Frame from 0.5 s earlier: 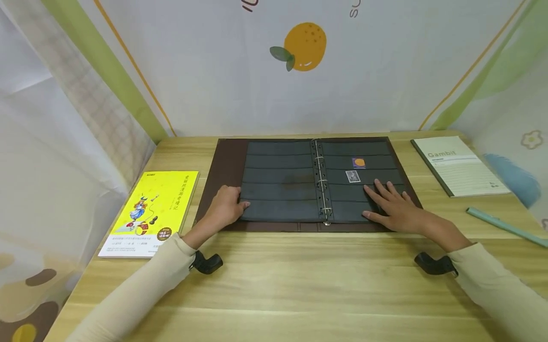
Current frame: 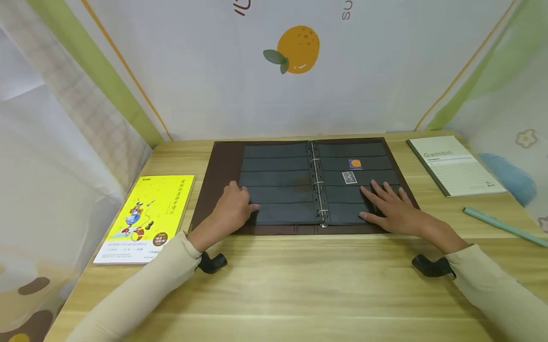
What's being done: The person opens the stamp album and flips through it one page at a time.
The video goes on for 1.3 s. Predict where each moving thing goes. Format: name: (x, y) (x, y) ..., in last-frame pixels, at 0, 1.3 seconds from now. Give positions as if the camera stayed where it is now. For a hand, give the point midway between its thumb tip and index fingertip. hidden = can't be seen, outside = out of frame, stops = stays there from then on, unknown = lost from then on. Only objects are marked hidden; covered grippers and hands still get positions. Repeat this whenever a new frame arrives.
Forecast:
right hand: (362, 202) (377, 143)

